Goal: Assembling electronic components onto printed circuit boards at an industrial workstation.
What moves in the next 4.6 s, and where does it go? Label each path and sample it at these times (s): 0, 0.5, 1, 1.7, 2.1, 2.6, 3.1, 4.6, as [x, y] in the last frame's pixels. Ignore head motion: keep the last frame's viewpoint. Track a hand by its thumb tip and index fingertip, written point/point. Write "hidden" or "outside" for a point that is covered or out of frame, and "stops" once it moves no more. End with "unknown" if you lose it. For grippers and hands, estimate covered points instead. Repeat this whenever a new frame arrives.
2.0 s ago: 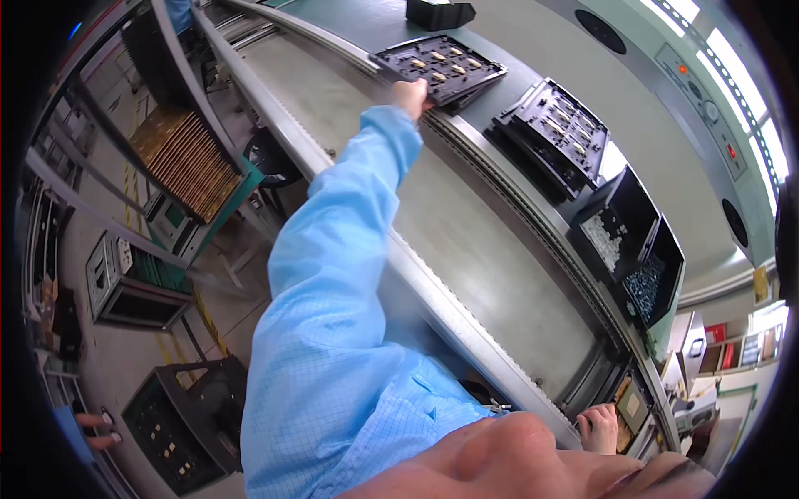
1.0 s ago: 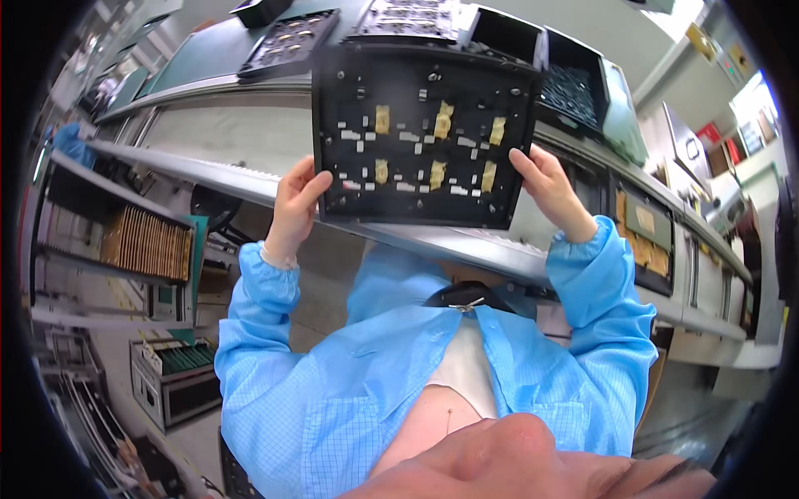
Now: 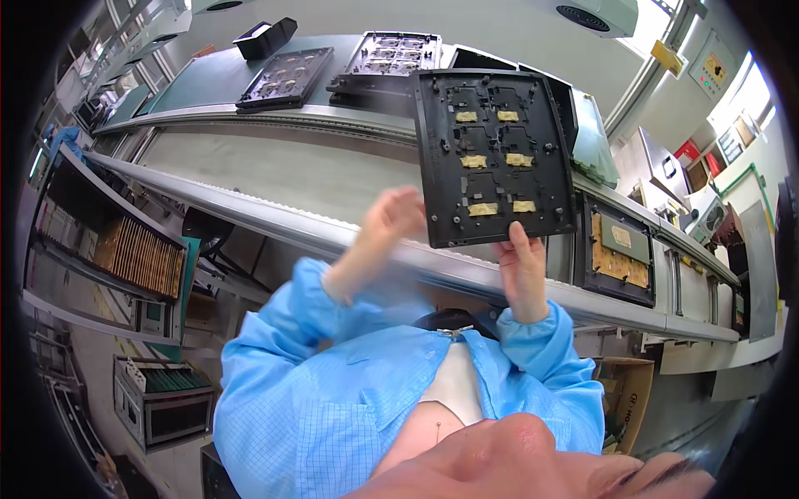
black carrier tray with clamps: [494, 155] [463, 181] [462, 203] [464, 209] [482, 203] [471, 192] stops
yellow circuit board panel: hidden hidden hidden hidden hidden hidden [161, 202] [464, 190]
left hand: [415, 209]/[413, 183] [357, 179]/[383, 159] [409, 144]/[415, 149] [419, 149]/[421, 155] [324, 139]/[313, 127] [128, 232]/[116, 235] [178, 223]/[174, 208] [464, 178]/[463, 165]
right hand: [517, 226]/[515, 211] [583, 212]/[557, 197] [530, 239]/[526, 244] [534, 241]/[531, 247] [562, 241]/[560, 242] [569, 183]/[569, 172] [532, 195]/[528, 182] [534, 185]/[529, 180]

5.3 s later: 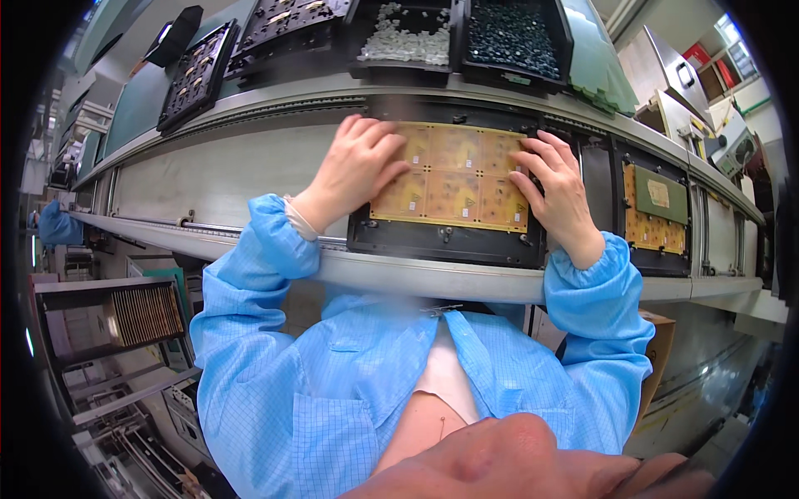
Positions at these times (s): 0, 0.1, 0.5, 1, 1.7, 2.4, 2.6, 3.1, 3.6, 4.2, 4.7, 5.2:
left hand: [403, 163]/[400, 139] [411, 169]/[406, 145] [411, 182]/[415, 157] [380, 117]/[372, 116] [392, 116]/[381, 116] [384, 221]/[386, 197] [386, 228]/[384, 211] [382, 219]/[385, 210] [469, 238]/[457, 220] [468, 226]/[471, 218] [395, 178]/[385, 157] [377, 156]/[359, 154]
right hand: [515, 177]/[516, 158] [515, 177]/[516, 156] [512, 181]/[514, 161] [539, 136]/[544, 128] [534, 133]/[544, 136] [549, 246]/[551, 233] [551, 230]/[548, 223] [548, 227]/[540, 218] [491, 117]/[493, 108] [490, 126]/[501, 122] [559, 146]/[566, 141] [527, 153]/[529, 161]

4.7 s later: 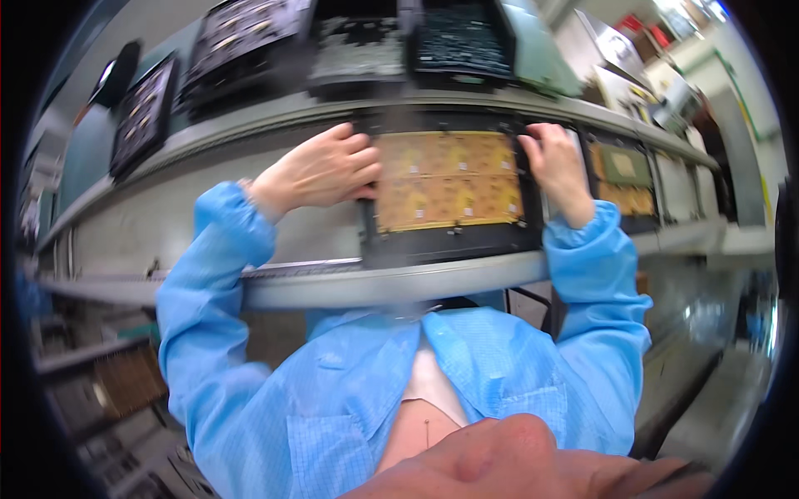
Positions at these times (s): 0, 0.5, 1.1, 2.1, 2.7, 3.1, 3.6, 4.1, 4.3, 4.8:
black carrier with circuit board and green cover: [622, 180] [622, 180] [625, 180] [646, 191] [646, 184] [642, 181] [635, 180] [618, 176] stops
left hand: [373, 193]/[359, 174] [349, 174]/[331, 175] [315, 149]/[318, 142] [543, 205]/[573, 195] [533, 202]/[562, 195] [535, 200]/[562, 195] [539, 199]/[566, 195] [519, 199]/[551, 187] [446, 149]/[473, 135] [372, 61]/[368, 57]
right hand: [523, 136]/[528, 130] [493, 148]/[495, 154] [625, 164]/[625, 163] [640, 198]/[637, 196] [631, 182]/[634, 180] [630, 180]/[634, 179] [629, 179]/[634, 178] [649, 172]/[646, 172] [661, 176]/[659, 175] [522, 188]/[528, 180]

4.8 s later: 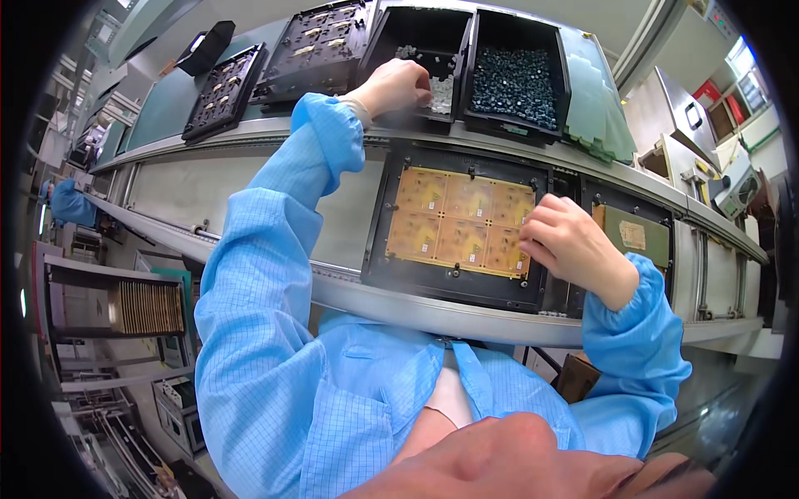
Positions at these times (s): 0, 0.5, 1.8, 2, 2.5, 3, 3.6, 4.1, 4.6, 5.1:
small dark capacitor: hidden hidden [529, 193] [527, 193] [517, 196] [510, 188] [518, 199] [512, 202] [505, 199] [505, 200]
left hand: [423, 96]/[421, 92] [419, 85]/[426, 83] [485, 181]/[488, 176] [486, 184]/[487, 178] [481, 189]/[479, 183] [461, 110]/[460, 105] [472, 116]/[476, 110] [483, 111]/[485, 106] [475, 95]/[477, 92] [451, 100]/[453, 100]
right hand: [527, 246]/[534, 239] [500, 99]/[501, 95] [524, 195]/[521, 184] [521, 192]/[514, 183] [514, 192]/[506, 184] [517, 188]/[512, 178] [525, 202]/[521, 193] [527, 206]/[524, 200] stops

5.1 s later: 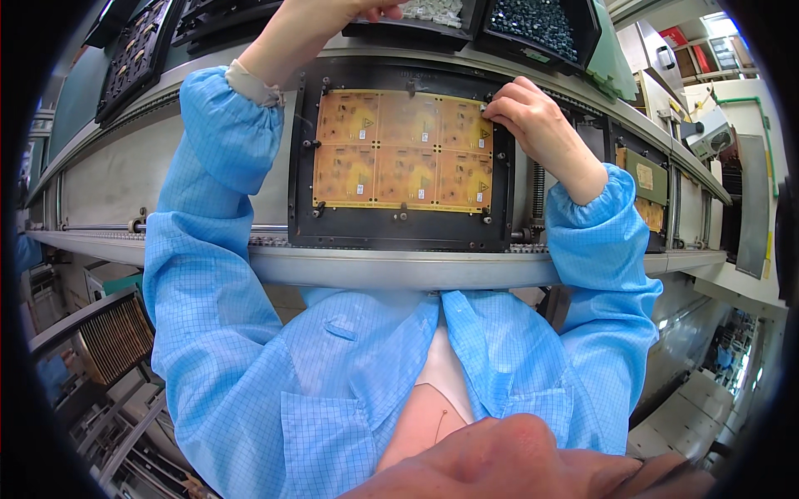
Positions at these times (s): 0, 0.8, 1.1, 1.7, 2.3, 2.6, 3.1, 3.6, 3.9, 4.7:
small white connector: hidden [409, 81] [422, 103] [459, 116] [458, 100] [459, 100] [456, 98] [550, 168] stops
small dark capacitor: hidden hidden hidden [494, 91] [489, 108] [487, 107] [484, 106] [516, 144] [512, 178] [524, 175]
left hand: outside [394, 81]/[409, 72] [407, 104]/[422, 96] [436, 135]/[450, 125] [419, 133]/[434, 118] [427, 130]/[439, 118] [419, 130]/[429, 120] [436, 51]/[435, 44] [388, 5]/outside [441, 102]/[433, 85]
right hand: [498, 119]/[493, 112] [515, 32]/[511, 24] [493, 20]/[491, 18] [486, 89]/[484, 76] [479, 107]/[477, 96] unknown

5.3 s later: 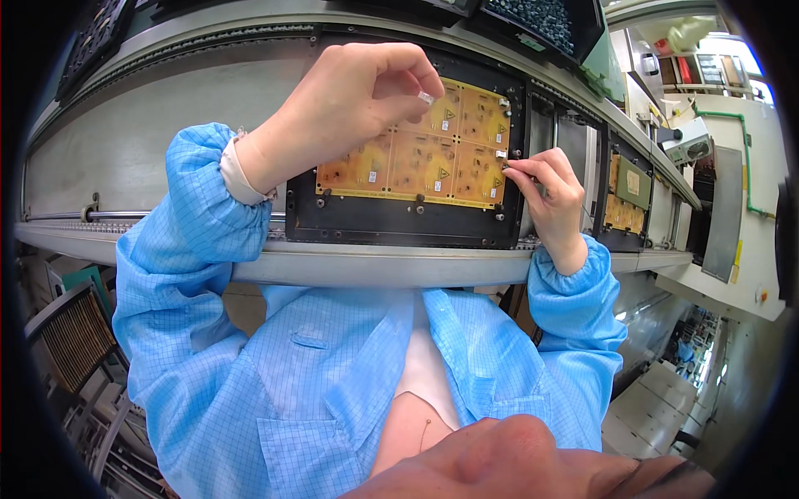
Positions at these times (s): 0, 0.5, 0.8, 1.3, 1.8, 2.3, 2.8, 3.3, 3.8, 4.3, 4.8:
small dark capacitor: [506, 166] [533, 153] [557, 144] [507, 171] [503, 170] [491, 166] stops
small white connector: [426, 97] [448, 69] [466, 46] [410, 97] [406, 100] [399, 106] [405, 99] [416, 82] [423, 83] [437, 88] [437, 88]
small dark capacitor: hidden hidden hidden hidden hidden hidden hidden [463, 23] [465, 83] [474, 97] [471, 103]
left hand: [419, 103]/[427, 95] [431, 82]/[441, 73] [437, 66]/[450, 56] [404, 102]/[413, 90] [398, 106]/[407, 94] [382, 110]/[393, 100] [392, 101]/[393, 93] [399, 80]/[398, 75] [404, 79]/[399, 75] [411, 55]/[408, 49] outside
right hand: [512, 170]/[517, 163] [530, 163]/[538, 158] [546, 160]/[550, 152] [522, 176]/[523, 169] [517, 176]/[520, 170] [528, 61]/[529, 52] [477, 3]/[477, 3] [482, 34]/[478, 26] [473, 90]/[466, 78] [483, 107]/[471, 92] [477, 109]/[468, 97]

